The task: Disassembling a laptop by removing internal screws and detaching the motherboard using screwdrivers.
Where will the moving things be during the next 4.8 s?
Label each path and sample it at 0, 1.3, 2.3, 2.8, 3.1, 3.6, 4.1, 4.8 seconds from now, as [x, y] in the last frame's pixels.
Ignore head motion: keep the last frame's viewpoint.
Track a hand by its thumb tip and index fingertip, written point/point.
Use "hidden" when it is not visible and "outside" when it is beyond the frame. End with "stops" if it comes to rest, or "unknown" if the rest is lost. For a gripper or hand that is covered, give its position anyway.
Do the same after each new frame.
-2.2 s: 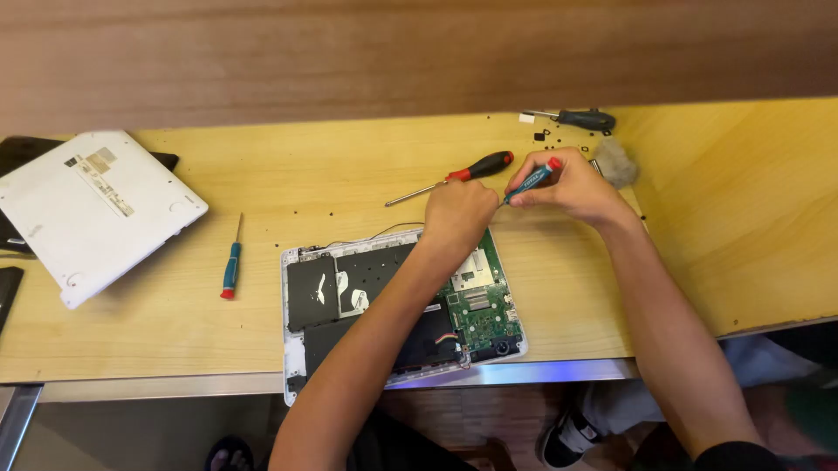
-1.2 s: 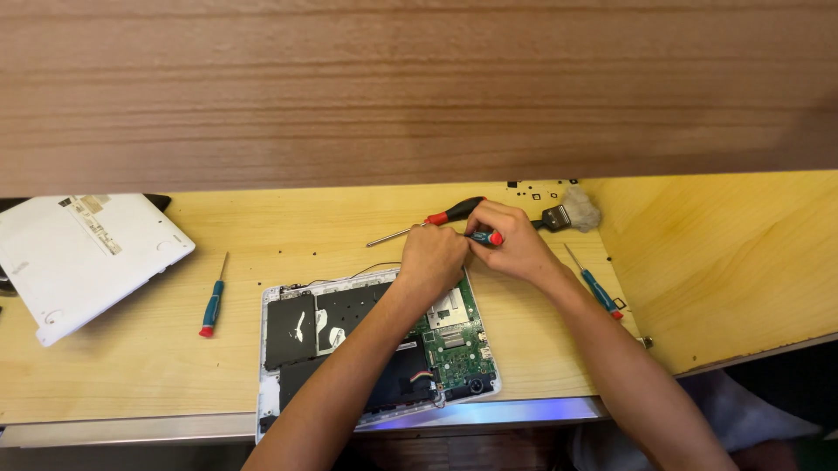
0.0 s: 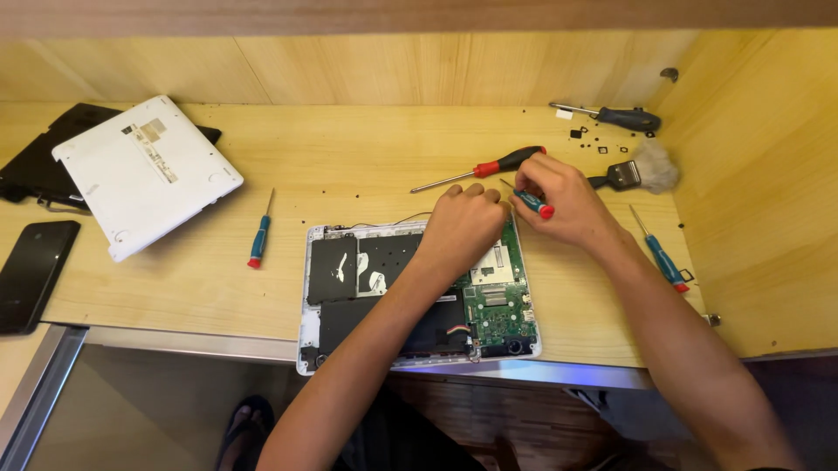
teal precision screwdriver with red cap: [530, 201] [543, 156] [487, 205] [474, 224] [475, 221] [459, 237] [465, 236] [457, 233]
left hand: [493, 218]/[496, 216] [319, 192]/[322, 192] [456, 241]/[461, 232] [452, 261]/[457, 255] [454, 263]/[457, 258] [457, 266]/[461, 262] [465, 271]/[462, 258] [468, 272]/[459, 257]
right hand: [514, 201]/[522, 190] [515, 171]/[516, 165] [465, 222]/[469, 218] [456, 242]/[457, 238] [459, 240]/[460, 236] [441, 255]/[441, 250] [445, 261]/[440, 234] [446, 258]/[447, 244]

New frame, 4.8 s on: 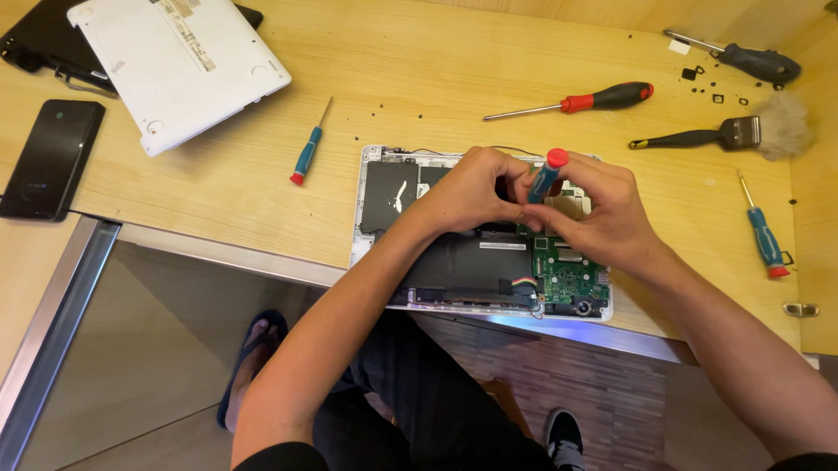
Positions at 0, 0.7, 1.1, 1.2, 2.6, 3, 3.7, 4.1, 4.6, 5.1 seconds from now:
teal precision screwdriver with red cap: [545, 179] [566, 165] [628, 105] [617, 112] [617, 115] [613, 201] [644, 259] [646, 266] [647, 284] [624, 274]
left hand: [541, 225]/[532, 207] [537, 218]/[537, 201] [518, 227]/[522, 217] [519, 226]/[520, 218] [395, 113]/[402, 108] [614, 251]/[588, 260] [607, 290]/[603, 295] [610, 292]/[603, 295] [600, 292]/[594, 299] [602, 294]/[600, 298]
right hand: [525, 207]/[530, 190] [537, 190]/[535, 174] [589, 127]/[595, 114] [581, 133]/[589, 118] [582, 148]/[585, 138] [600, 238]/[632, 228] [613, 282]/[623, 274] [616, 283]/[626, 276] [614, 305]/[600, 297] [627, 286]/[655, 285]

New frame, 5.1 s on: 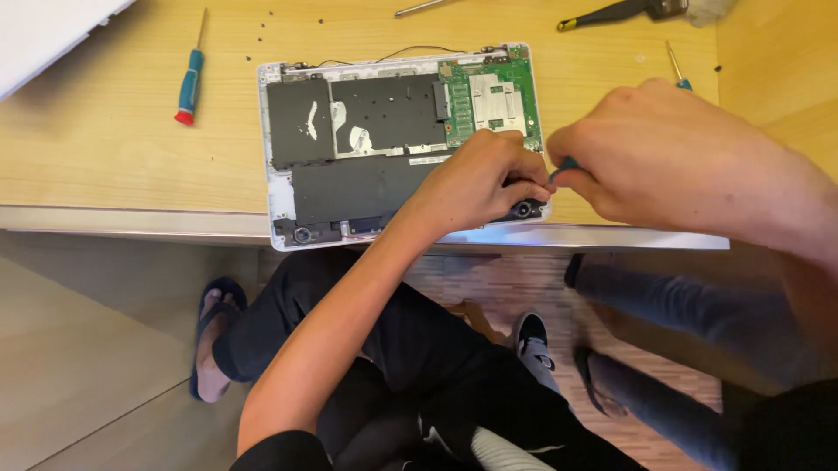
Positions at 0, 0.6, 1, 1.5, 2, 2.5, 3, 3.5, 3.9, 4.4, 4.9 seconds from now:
teal precision screwdriver with red cap: [566, 166] [578, 176] [593, 157] [594, 163] [588, 161] [583, 159] [597, 155] [608, 153] [580, 144] [604, 183] [663, 135]
left hand: [546, 193]/[545, 198] [562, 194]/[513, 193] [572, 196]/[544, 191] [561, 198]/[542, 193] [548, 190]/[534, 195] [556, 196]/[549, 198] [549, 196]/[552, 197] [560, 198]/[562, 189] [552, 192]/[538, 186] [533, 187]/[545, 185] [520, 174]/[518, 181]
right hand: [569, 179]/[596, 173] [602, 213]/[537, 174] [543, 184]/[556, 168] [603, 154]/[609, 160] [610, 164]/[573, 176] [555, 197]/[554, 143] [603, 174]/[571, 184] [654, 152]/[648, 103] [542, 179]/[554, 160] [562, 194]/[554, 201] [581, 169]/[596, 161]

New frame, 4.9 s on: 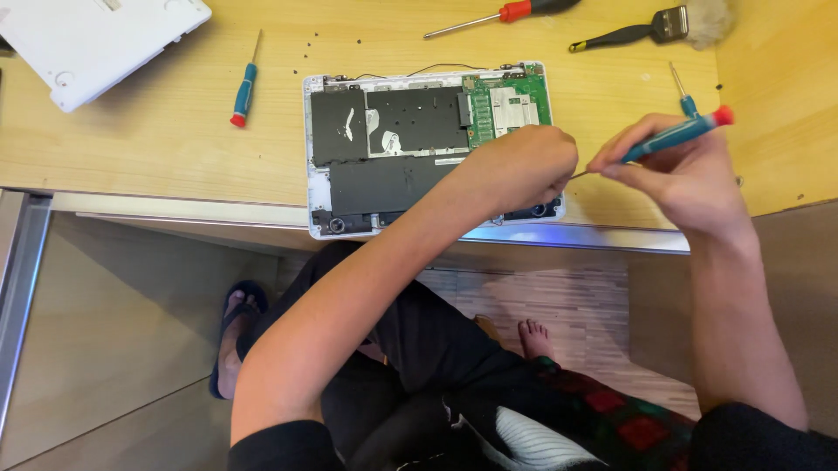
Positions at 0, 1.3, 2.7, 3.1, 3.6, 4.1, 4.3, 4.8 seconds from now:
teal precision screwdriver with red cap: [670, 137] [670, 129] [668, 131] [684, 160] [624, 156] [617, 147] [626, 146] [611, 150]
left hand: [537, 179]/[536, 185] [547, 191]/[556, 204] [567, 179]/[582, 178] [549, 164]/[551, 164] [534, 198]/[544, 185] stops
right hand: [596, 169]/[609, 162] [609, 144]/[626, 137] [606, 148]/[622, 140] [608, 165]/[623, 165] [566, 175]/[579, 170] [566, 176]/[581, 168] [568, 174]/[584, 165] [563, 178]/[579, 171]

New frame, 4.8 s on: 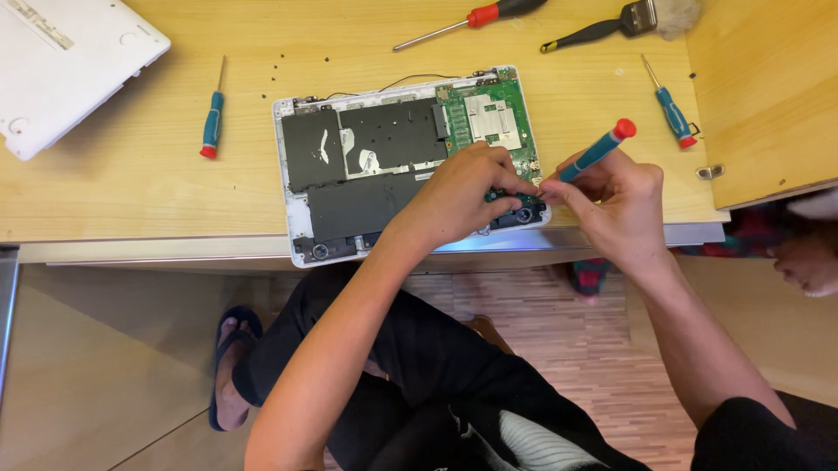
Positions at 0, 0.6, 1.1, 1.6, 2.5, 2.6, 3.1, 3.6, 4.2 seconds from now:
teal precision screwdriver with red cap: [592, 154] [585, 170] [593, 159] [579, 163] [609, 160] [630, 154] [662, 152] stops
left hand: [519, 208]/[531, 193] [543, 197]/[537, 200] [547, 200]/[545, 199] [559, 200]/[551, 196] [545, 185]/[554, 179] [529, 188]/[542, 186] [538, 193]/[538, 206] [533, 191]/[534, 200] [541, 184]/[540, 189]
right hand: [546, 186]/[561, 177] [549, 198]/[545, 186] [571, 171]/[572, 167] [578, 185]/[558, 141] [564, 178]/[570, 169] [581, 169]/[591, 160] [615, 152]/[627, 153] stops

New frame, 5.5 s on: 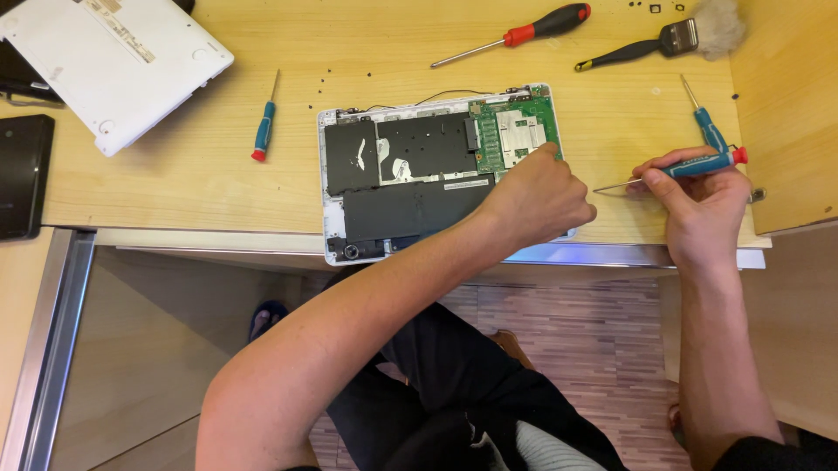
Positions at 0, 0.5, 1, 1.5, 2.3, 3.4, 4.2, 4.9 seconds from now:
teal precision screwdriver with red cap: [694, 167] [695, 164] [694, 163] [694, 164] [618, 50] [531, 18] [539, 11] outside
left hand: [561, 205]/[561, 222] [558, 209]/[565, 223] [555, 207]/[567, 206] [559, 198]/[555, 210] [225, 118]/[225, 130] [301, 87]/[303, 80] [512, 135]/[469, 111] [505, 95]/[472, 93]
right hand: [642, 167]/[655, 167] [643, 166]/[656, 166] [644, 165]/[656, 166] [643, 166]/[656, 164] [596, 66]/[594, 70] [519, 24]/[523, 33] [528, 17]/[529, 31] [545, 1]/[541, 17]

